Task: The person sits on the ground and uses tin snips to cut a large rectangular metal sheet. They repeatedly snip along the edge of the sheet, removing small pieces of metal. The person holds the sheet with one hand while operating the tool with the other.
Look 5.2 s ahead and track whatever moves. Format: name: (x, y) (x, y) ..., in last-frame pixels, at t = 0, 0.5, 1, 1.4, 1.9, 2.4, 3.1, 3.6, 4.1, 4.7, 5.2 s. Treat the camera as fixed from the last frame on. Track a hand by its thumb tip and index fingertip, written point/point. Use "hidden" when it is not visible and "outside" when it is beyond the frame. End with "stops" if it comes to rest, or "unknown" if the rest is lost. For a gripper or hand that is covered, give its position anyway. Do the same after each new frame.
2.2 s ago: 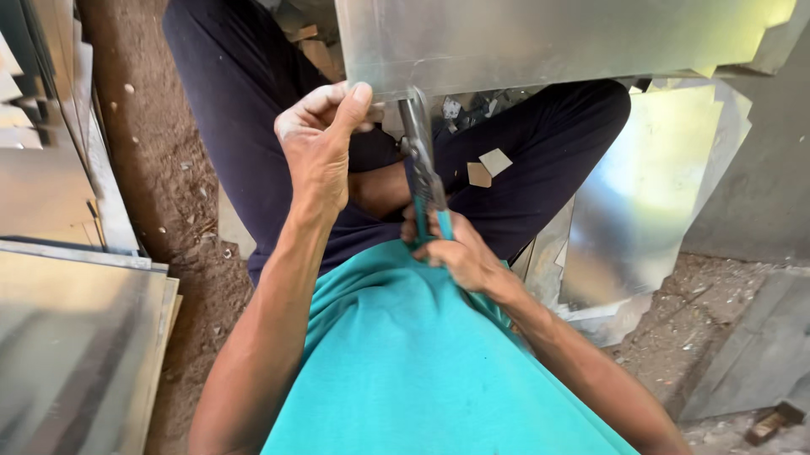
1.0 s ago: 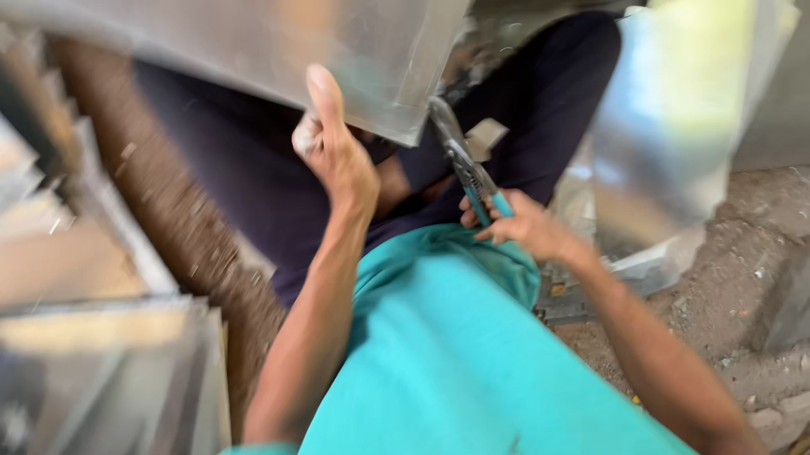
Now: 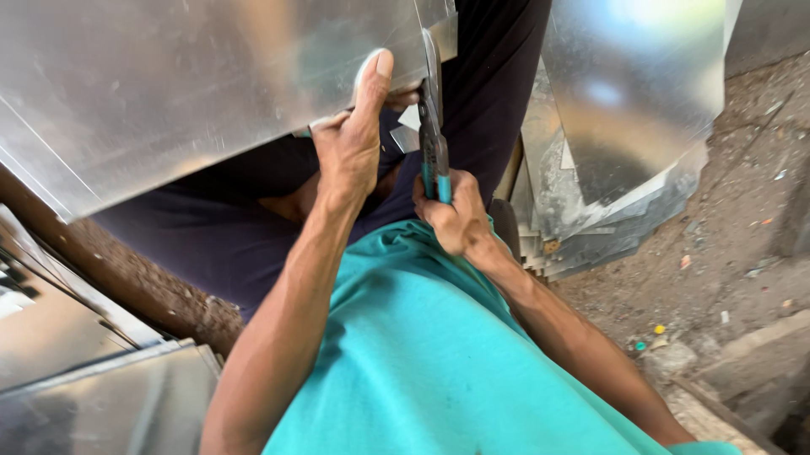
tin snips with teal handles: (433, 129) (448, 158) (430, 150) (362, 168) (356, 165) (428, 155) (434, 140) (439, 139) (460, 165) (452, 164) (447, 163)
shiny grey metal sheet: (209, 78) (190, 87) (313, 30) outside outside (246, 43) (180, 75) (166, 59) (124, 55) (358, 43) (645, 67)
left hand: (381, 78)/(386, 66) (380, 82)/(377, 72) (125, 207)/(127, 218) (268, 156)/(276, 146) (247, 152)/(249, 150) (265, 98)/(305, 152) (401, 87)/(398, 77) (351, 63)/(344, 69) (397, 108)/(380, 92) (468, 203)/(456, 182) (349, 104)/(355, 70)
right hand: (427, 211)/(423, 210) (449, 216)/(444, 208) (451, 224)/(444, 221) (403, 252)/(376, 219) (396, 231)/(396, 229) (455, 240)/(431, 208) (438, 220)/(421, 194) (473, 186)/(475, 171) (459, 225)/(454, 224) (433, 220)/(427, 220) (452, 228)/(439, 224)

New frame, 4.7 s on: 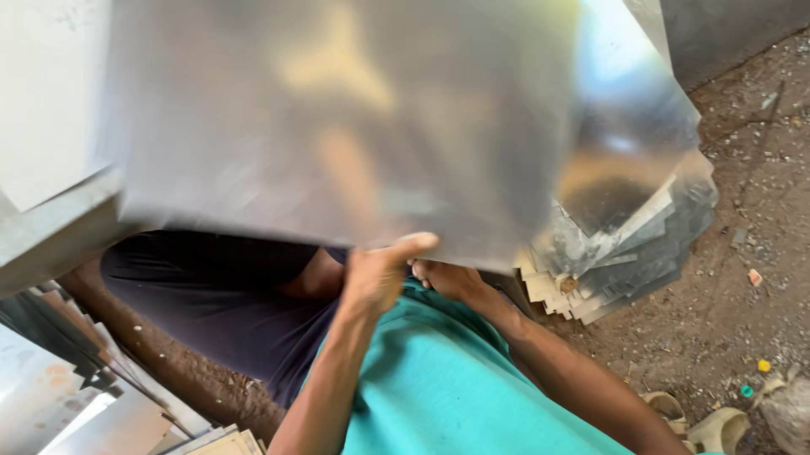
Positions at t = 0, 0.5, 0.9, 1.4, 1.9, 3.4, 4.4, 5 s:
tin snips with teal handles: (419, 208) (417, 208) (412, 221) (331, 254) (295, 240) (379, 187) (388, 210) (323, 236)
shiny grey metal sheet: (342, 126) (584, 95) stops
whitish mottled metal sheet: (51, 88) (51, 88) (208, 68) outside outside (107, 159) (104, 209) (99, 239)
left hand: (427, 239)/(418, 223) (285, 177)/(285, 152) (27, 184)/outside (175, 242)/(175, 228) (198, 241)/(201, 232) (325, 146)/(332, 143) (140, 251)/(164, 236) (233, 232)/(236, 226)
right hand: (418, 262)/(414, 263) (434, 266)/(423, 264) (429, 270)/(419, 272) (373, 306)/(353, 288) (335, 303)/(321, 281) (394, 253)/(381, 231) (421, 244)/(419, 241) (364, 298)/(344, 276)

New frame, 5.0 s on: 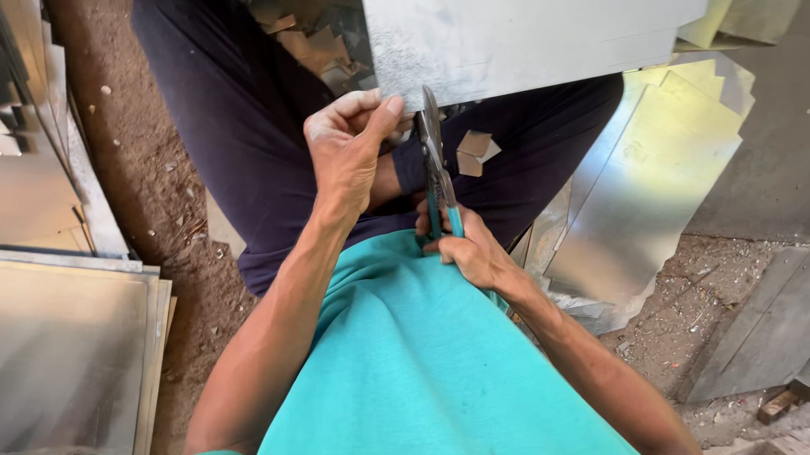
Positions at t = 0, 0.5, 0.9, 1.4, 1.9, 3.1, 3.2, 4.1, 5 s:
tin snips with teal handles: (437, 171) (442, 163) (470, 193) (505, 162) (509, 162) (457, 178) (444, 169) (428, 158) (518, 160)
whitish mottled metal sheet: (532, 44) (533, 52) (503, 44) (364, 23) (359, 38) (523, 10) (553, 7) (554, 24) (406, 18)
left hand: (389, 107)/(388, 103) (399, 107)/(396, 109) (397, 35)/(414, 64) (511, 106)/(505, 99) (504, 112)/(499, 105) (349, 94)/(360, 109) (374, 94)/(384, 103) outside/(374, 52) (519, 100)/(510, 95)
right hand: (445, 252)/(420, 217) (447, 232)/(443, 231) (488, 249)/(472, 233) (486, 233)/(474, 197) (487, 224)/(478, 220) (469, 243)/(454, 229) (457, 250)/(437, 225) (439, 224)/(435, 224) (490, 226)/(482, 188)

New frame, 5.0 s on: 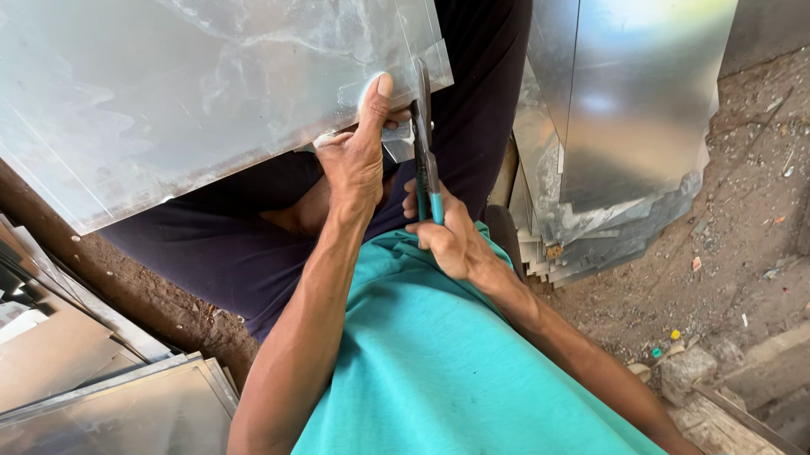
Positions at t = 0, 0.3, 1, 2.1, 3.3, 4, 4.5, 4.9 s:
tin snips with teal handles: (425, 149) (423, 145) (460, 168) (344, 192) (432, 134) (454, 164) (434, 190) (462, 155)
whitish mottled metal sheet: (215, 86) (215, 93) (177, 86) outside (202, 77) (145, 43) (458, 44) (645, 41)
left hand: (384, 94)/(383, 85) (386, 94)/(385, 86) outside/(16, 169) (242, 150)/(245, 163) (398, 69)/(401, 66) (355, 117)/(331, 87) (553, 217)/(537, 188) (179, 17)/outside
right hand: (422, 235)/(406, 192) (422, 219)/(419, 216) (462, 233)/(458, 235) (371, 259)/(375, 257) (433, 209)/(419, 195) (461, 226)/(457, 224) (450, 221)/(441, 214) (462, 216)/(446, 212)

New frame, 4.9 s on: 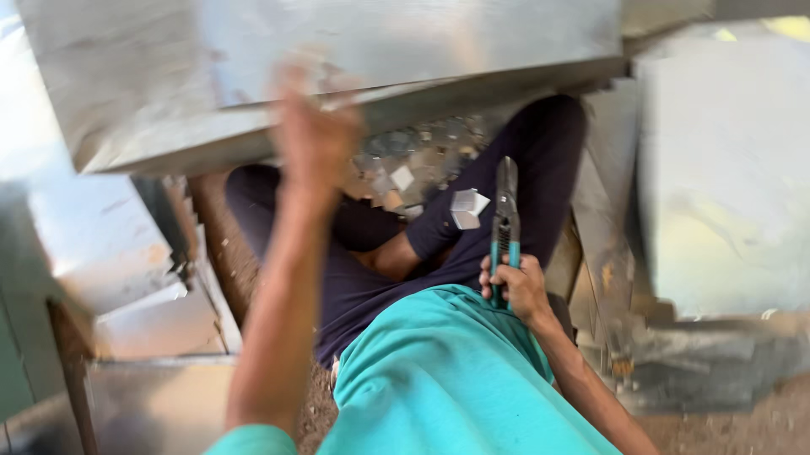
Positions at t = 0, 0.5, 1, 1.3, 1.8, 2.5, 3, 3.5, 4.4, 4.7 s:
tin snips with teal handles: (505, 225) (474, 225) (396, 213) (388, 201) (396, 203) (462, 197) (457, 188) (441, 197) (403, 213) (386, 211)
bluish stained metal sheet: (411, 40) (355, 42) (365, 77) (351, 79) (358, 85) (312, 120) (310, 131) (257, 143) (346, 110) (331, 119)
left hand: (336, 89)/(321, 74) (282, 140)/(279, 136) (330, 172)/(336, 169) (322, 169)/(328, 165) (313, 112)/(326, 143) (424, 139)/(430, 134) (422, 147)/(429, 143) (391, 136)/(398, 150) (327, 181)/(329, 173) (324, 183)/(329, 181)
right hand: (495, 276)/(483, 270) (473, 276)/(467, 271) (405, 270)/(395, 252) (399, 264)/(388, 240) (405, 252)/(407, 255) (454, 262)/(444, 237) (455, 246)/(447, 237) (460, 245)/(463, 245) (422, 276)/(412, 260) (403, 266)/(390, 244)

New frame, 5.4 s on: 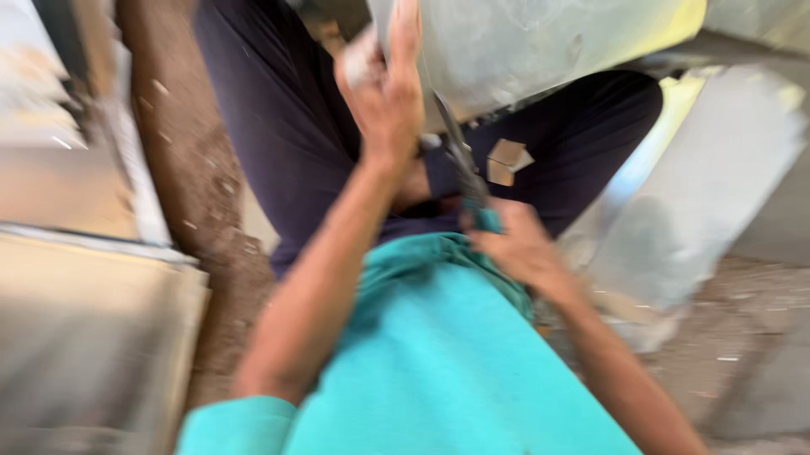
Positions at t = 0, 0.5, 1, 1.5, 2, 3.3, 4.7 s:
tin snips with teal handles: (464, 171) (552, 180) (552, 174) (544, 179) (537, 199) (474, 166) (548, 175)
bluish stained metal sheet: (538, 44) (429, 26) (435, 36) (398, 15) (373, 10) (590, 48) (419, 53)
left hand: outside/(410, 57) (567, 108)/(554, 118) (566, 116)/(554, 112) (573, 79)/(538, 83) (204, 14)/(195, 6) (430, 55)/(427, 86) (544, 121)/(540, 118)
right hand: (476, 236)/(470, 225) (517, 244)/(505, 210) (523, 233)/(512, 219) (539, 235)/(536, 229) (518, 252)/(512, 250) (479, 230)/(472, 229) (523, 230)/(514, 232)

